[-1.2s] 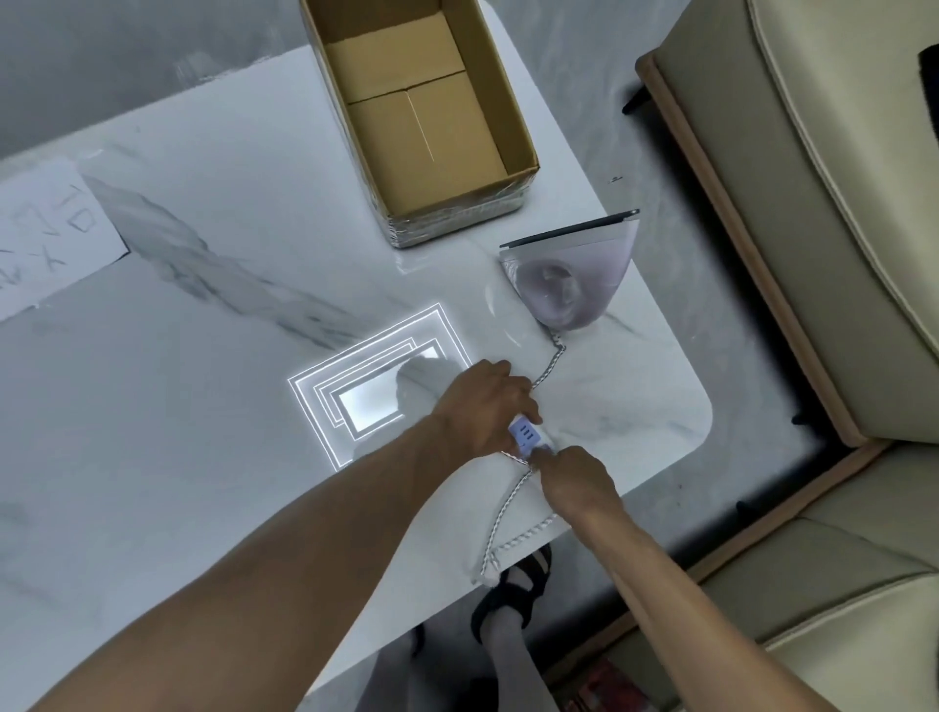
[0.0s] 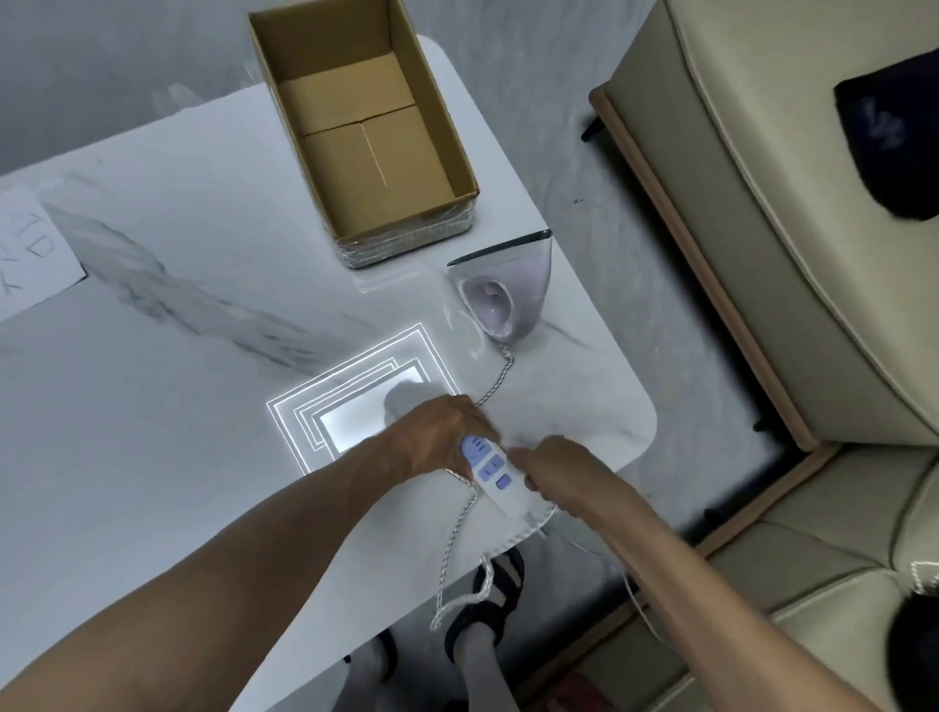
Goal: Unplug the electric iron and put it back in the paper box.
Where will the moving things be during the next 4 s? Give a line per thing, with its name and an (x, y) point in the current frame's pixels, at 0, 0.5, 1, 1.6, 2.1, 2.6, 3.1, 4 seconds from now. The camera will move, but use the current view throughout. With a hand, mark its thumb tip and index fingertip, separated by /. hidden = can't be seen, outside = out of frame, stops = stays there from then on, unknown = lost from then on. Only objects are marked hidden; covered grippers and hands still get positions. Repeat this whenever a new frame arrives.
lilac electric iron with cord and plug: (503, 289) (503, 289) (503, 289) (524, 262) (409, 62) outside outside (335, 133)
left hand: (489, 479)/(494, 445) (446, 473)/(448, 495) (444, 377)/(452, 372) (566, 301)/(527, 327) outside/(438, 37) outside outside (311, 101)/(277, 95)
right hand: (509, 445)/(526, 480) (499, 422)/(485, 435) (570, 360)/(568, 343) (549, 327)/(536, 309) (597, 157)/(577, 152) outside outside (379, 90)/(379, 105)

